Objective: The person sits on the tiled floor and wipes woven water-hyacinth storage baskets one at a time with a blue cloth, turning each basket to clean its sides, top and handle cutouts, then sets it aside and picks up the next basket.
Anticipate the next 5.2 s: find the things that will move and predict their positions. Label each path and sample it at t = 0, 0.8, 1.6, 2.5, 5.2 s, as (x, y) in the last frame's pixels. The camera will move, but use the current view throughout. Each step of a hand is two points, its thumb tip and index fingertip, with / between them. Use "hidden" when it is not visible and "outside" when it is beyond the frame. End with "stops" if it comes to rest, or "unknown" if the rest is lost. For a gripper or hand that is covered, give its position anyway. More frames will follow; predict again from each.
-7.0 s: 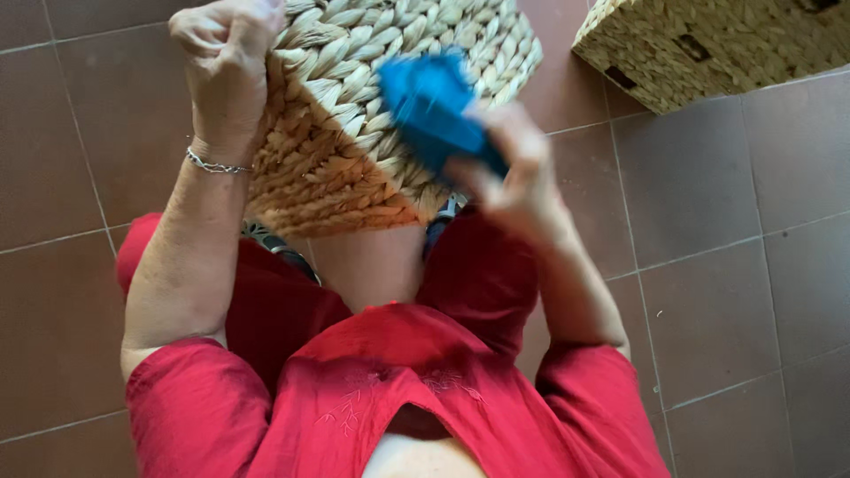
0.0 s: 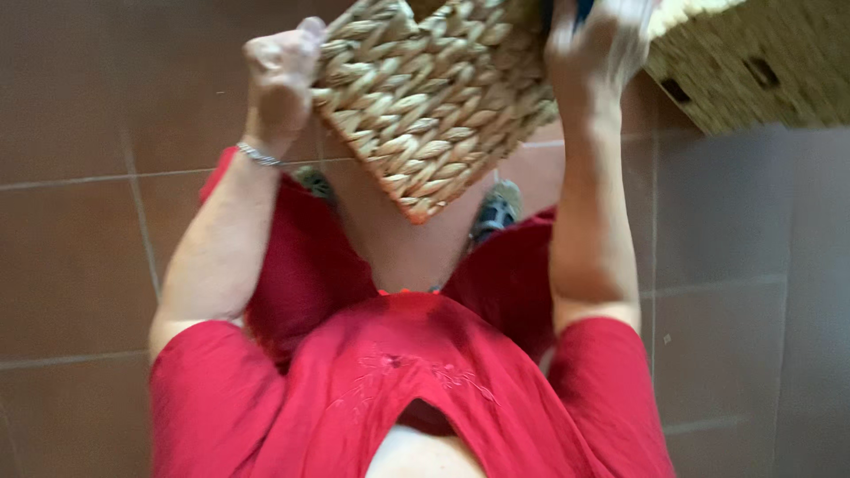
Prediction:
woven water-hyacinth basket: (432, 93) (460, 26) (329, 113) (433, 116) (441, 145)
blue cloth: (568, 11) outside (397, 68) (386, 130) hidden
left hand: (305, 39)/(314, 49) outside/(336, 16) outside (310, 121)/(307, 97) (346, 136)/(337, 161)
right hand: (548, 7)/outside outside (423, 127)/(420, 75) (419, 175)/(406, 138) (536, 61)/(540, 35)

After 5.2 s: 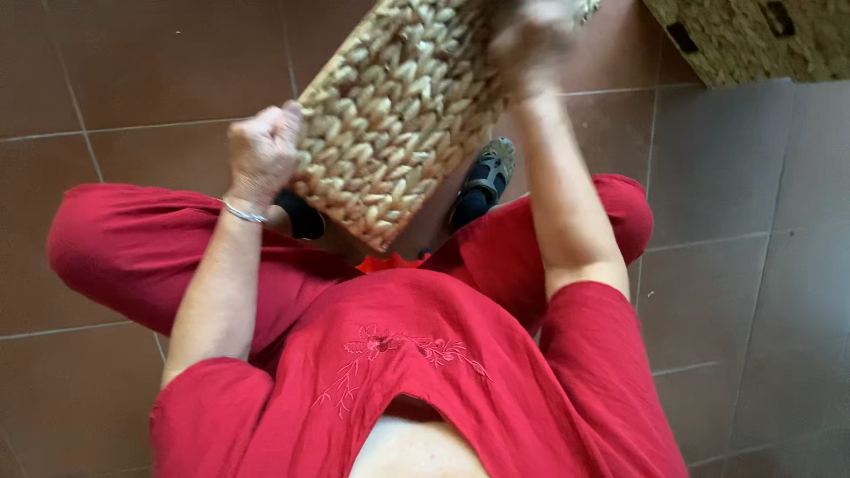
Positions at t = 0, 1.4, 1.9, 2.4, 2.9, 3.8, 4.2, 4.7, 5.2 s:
woven water-hyacinth basket: (405, 113) (409, 117) (387, 87) (392, 84) (378, 98) (357, 101) (334, 92) (345, 102) (357, 112)
blue cloth: hidden hidden (347, 126) (337, 124) (508, 7) (392, 62) (387, 60) (467, 50) (455, 47)
left hand: (296, 104)/(289, 133) (310, 137)/(298, 156) (254, 64)/(249, 94) (236, 60)/(253, 90) (260, 69)/(262, 88) (247, 61)/(244, 80) (236, 32)/(236, 44) unknown
right hand: (510, 12)/outside (541, 14)/outside (395, 154)/(380, 146) (378, 172)/(363, 148) outside (413, 115)/(405, 98) (434, 106)/(411, 76) (469, 59)/(488, 21) (483, 87)/(484, 48)

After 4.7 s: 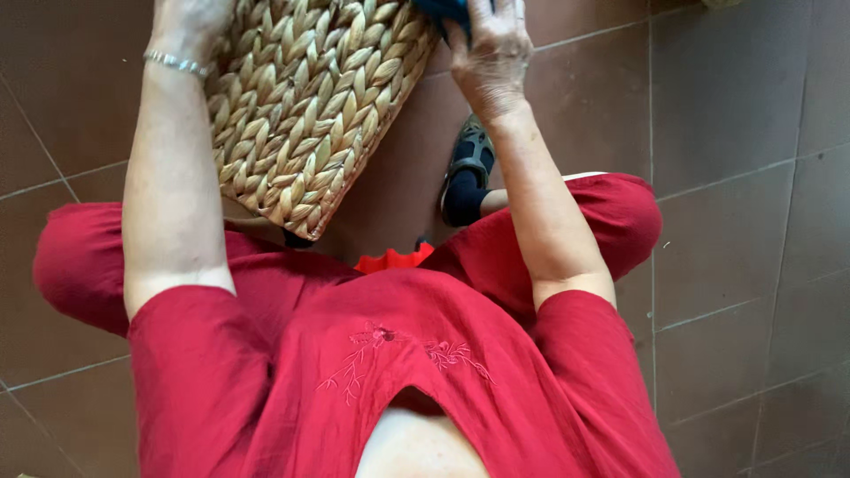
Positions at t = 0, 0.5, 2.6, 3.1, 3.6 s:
woven water-hyacinth basket: (329, 89) (342, 98) (349, 36) outside outside
blue cloth: (445, 11) (432, 10) outside outside outside
right hand: (449, 20)/outside (470, 48)/(464, 5) (350, 54)/(315, 1) (311, 15)/outside outside

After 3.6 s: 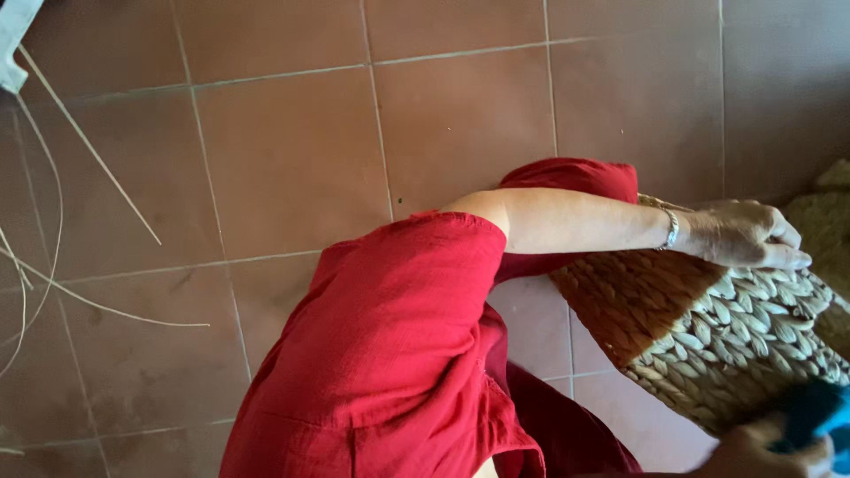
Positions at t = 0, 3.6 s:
woven water-hyacinth basket: (704, 325) (665, 317)
blue cloth: (817, 418) outside
left hand: (819, 270)/(786, 284) (739, 215)/(690, 215)
right hand: (777, 405)/(810, 413) (733, 452)/(789, 475)

